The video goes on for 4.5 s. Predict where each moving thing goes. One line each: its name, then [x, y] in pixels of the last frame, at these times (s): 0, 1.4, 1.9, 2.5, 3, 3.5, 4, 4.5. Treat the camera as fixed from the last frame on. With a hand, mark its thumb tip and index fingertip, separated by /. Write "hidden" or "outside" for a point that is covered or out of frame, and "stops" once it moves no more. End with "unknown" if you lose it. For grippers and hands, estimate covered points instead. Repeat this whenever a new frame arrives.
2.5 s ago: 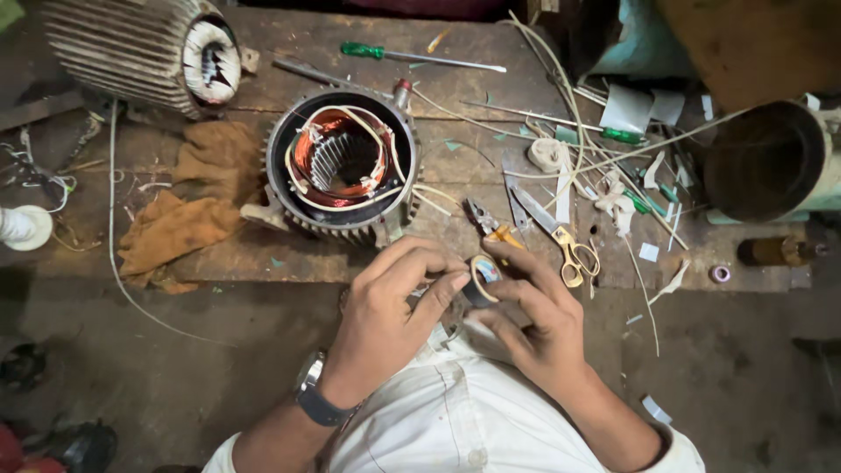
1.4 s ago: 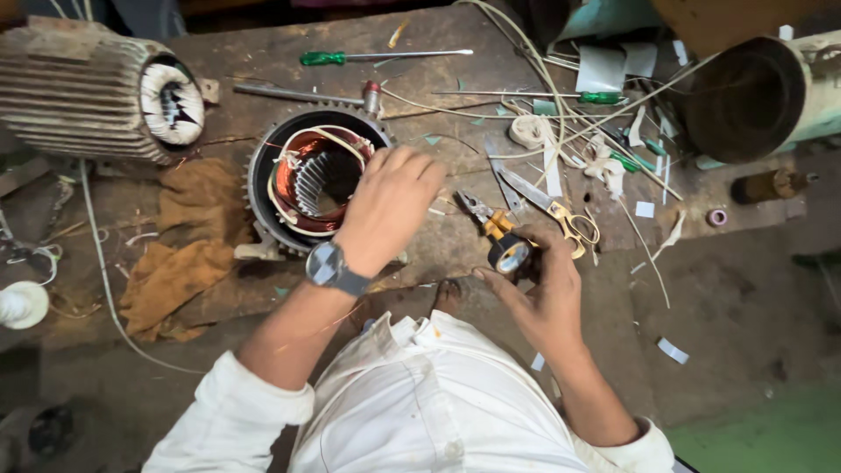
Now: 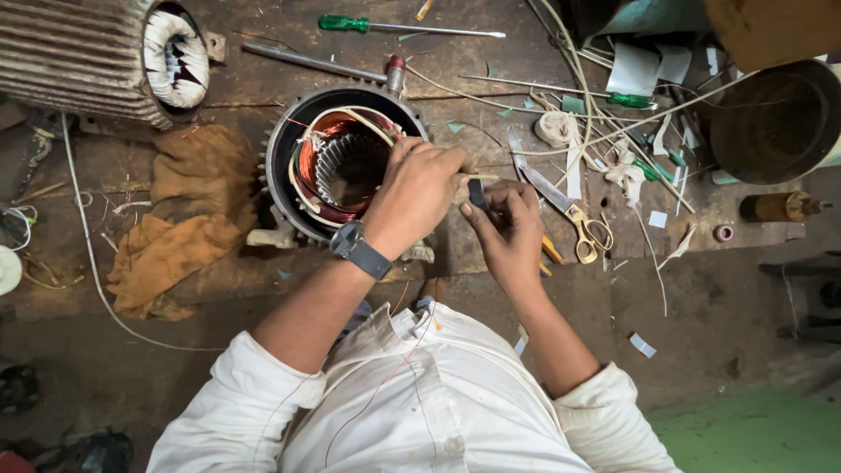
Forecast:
black electrical tape roll: [477, 194] [481, 156] [481, 185] [477, 217] [609, 372] [508, 240] [468, 189] [473, 210]
left hand: [460, 177]/[461, 171] [464, 182]/[463, 170] [464, 178]/[465, 165] [472, 179]/[477, 172] [476, 181]/[474, 173] [456, 205]/[463, 188] [455, 196]/[462, 181] [458, 198]/[459, 184]
right hand: [464, 210]/[481, 205] [485, 198]/[505, 184] [472, 193]/[478, 189] [483, 200]/[469, 202] [635, 368]/[588, 356] [517, 257]/[504, 249] [466, 212]/[466, 199] [473, 229]/[467, 221]

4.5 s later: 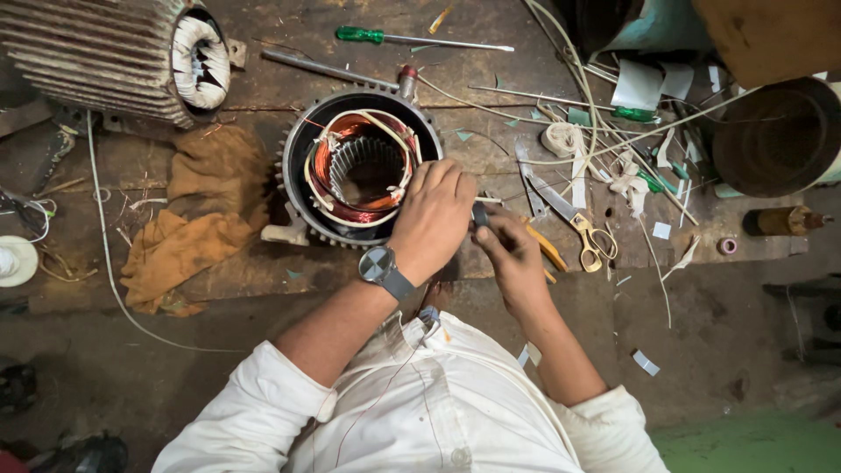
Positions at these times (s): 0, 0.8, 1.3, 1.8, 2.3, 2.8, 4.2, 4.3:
black electrical tape roll: [480, 214] [482, 185] [485, 185] [490, 189] [485, 179] [482, 228] [572, 213] [568, 217]
left hand: [465, 200]/[467, 187] [465, 204]/[466, 185] [467, 203]/[468, 187] [467, 199]/[469, 187] [466, 203]/[467, 189] [483, 197]/[479, 181] [421, 219]/[431, 200] [402, 267]/[407, 245]
right hand: [479, 233]/[474, 225] [477, 206]/[508, 169] [477, 207]/[497, 201] [485, 216]/[496, 191] [472, 213]/[485, 190] [480, 216]/[474, 201] [547, 254]/[544, 237] [560, 281]/[563, 252]

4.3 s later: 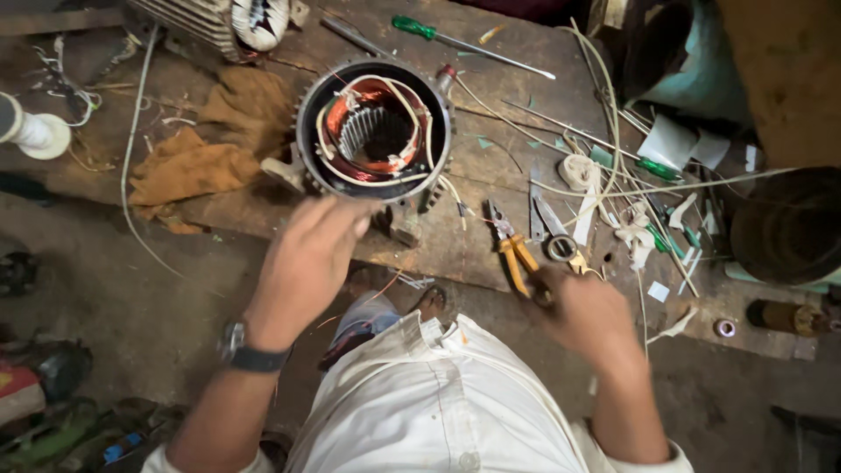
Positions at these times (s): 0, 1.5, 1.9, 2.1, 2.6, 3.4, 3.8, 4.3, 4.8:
thin copper lead wire: hidden hidden hidden hidden hidden hidden [361, 79] [339, 73] [320, 68]
left hand: [360, 222]/[371, 204] [170, 198]/[183, 158] [402, 189]/[399, 184] [408, 183]/[403, 180] [405, 223]/[392, 225] [333, 44]/[331, 35] [361, 82]/[356, 65] [360, 102]/[354, 88] [310, 34]/[315, 39]
right hand: [528, 302]/[540, 276] [477, 236]/[480, 232] [480, 232]/[479, 233] [475, 235]/[476, 238] [451, 273]/[452, 256] [496, 228]/[501, 215] [363, 97]/[388, 56] [639, 158]/[623, 115] [502, 193]/[498, 185]

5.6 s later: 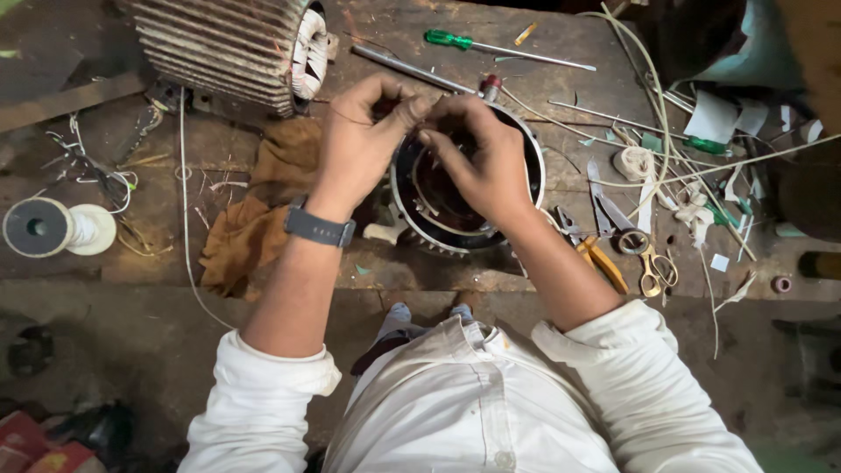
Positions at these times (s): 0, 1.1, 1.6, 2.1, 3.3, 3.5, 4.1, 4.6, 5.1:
thin copper lead wire: [374, 122] [463, 108] [494, 133] [480, 135] hidden hidden [519, 116] [515, 183] [506, 172]
left hand: [425, 103]/[413, 103] [457, 138]/[463, 126] [447, 130]/[455, 115] [422, 128]/[418, 124] [438, 135]/[454, 132] [486, 91]/[489, 101] [482, 122]/[501, 106] [474, 129]/[505, 130] [521, 152]/[534, 149]
right hand: [425, 137]/[437, 112] [480, 98]/[486, 90] [526, 138]/[529, 156] [544, 109]/[541, 101] [738, 336]/[717, 302] [497, 270]/[467, 232] [587, 108]/[591, 105] [577, 212]/[569, 213] [619, 189]/[608, 186]

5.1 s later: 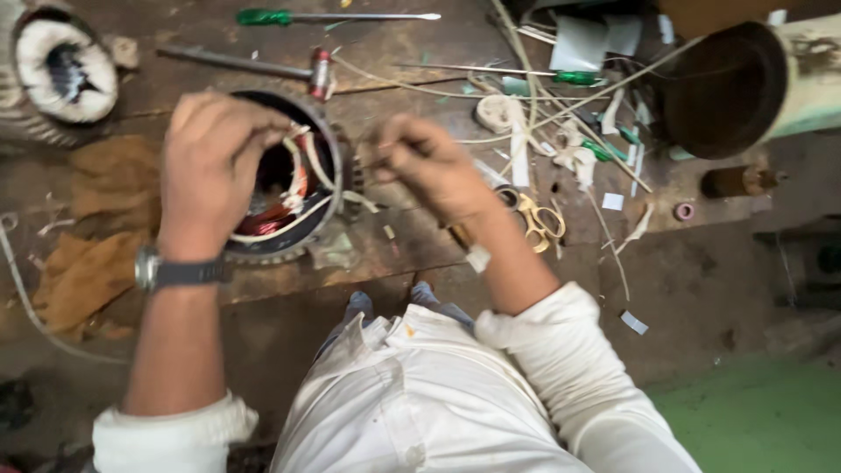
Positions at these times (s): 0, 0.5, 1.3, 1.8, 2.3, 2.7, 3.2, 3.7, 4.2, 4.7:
short cream insulation sleeve: [401, 85] [401, 85] [401, 85] [400, 77] [412, 15] [329, 163] [315, 106] [317, 102] [327, 145] hidden
thin copper lead wire: [344, 150] [404, 116] stops
left hand: [271, 136]/[279, 130] [307, 90]/[318, 59] [245, 322]/[233, 304] [318, 306]/[313, 290] [167, 303]/[112, 279] [222, 202]/[213, 184] [171, 132]/[179, 113] [181, 132]/[181, 107] [443, 258]/[453, 241] [504, 173]/[498, 173]
right hand: [397, 155]/[394, 153] [503, 110]/[500, 101] [591, 190]/[597, 182] [456, 89]/[444, 66] [503, 35]/[496, 24] [384, 163]/[374, 147] [416, 116]/[392, 100] [430, 115]/[431, 100] [474, 255]/[490, 245] [536, 239]/[545, 227]

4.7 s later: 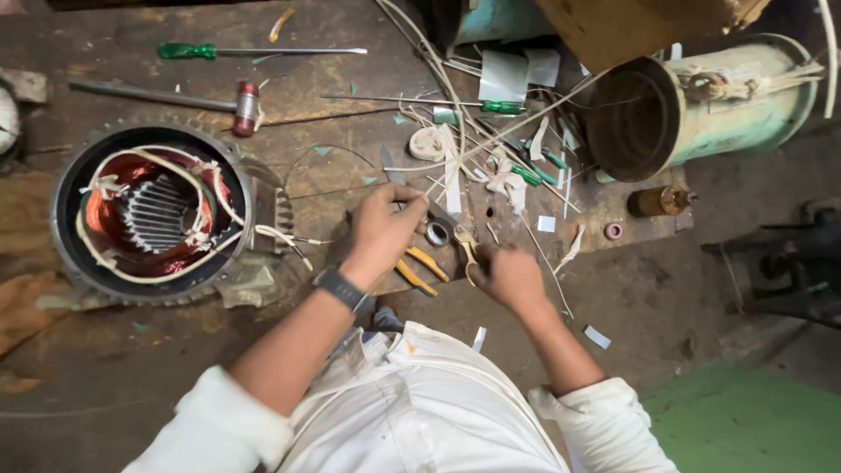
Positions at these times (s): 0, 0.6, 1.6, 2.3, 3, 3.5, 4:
brass-handled scissors: [461, 235] [461, 245] [407, 202] [347, 246] stops
long cream insulation sleeve: hidden hidden hidden [581, 110] [589, 228] [598, 360] [518, 400]
thin copper lead wire: [328, 147] [328, 147] [328, 147] [328, 147] [350, 199] [367, 240] [427, 290]
left hand: [425, 201]/[422, 201] [430, 197]/[421, 191] [473, 301]/[488, 298] [212, 161]/[223, 146] [138, 242]/[75, 231] [252, 265]/[261, 247] [286, 311]/[310, 290]
right hand: [471, 263]/[479, 251] [462, 278]/[475, 288] [490, 235]/[486, 224] [443, 261]/[428, 257] [252, 228]/[246, 224] [533, 316]/[522, 292] [383, 338]/[409, 315]

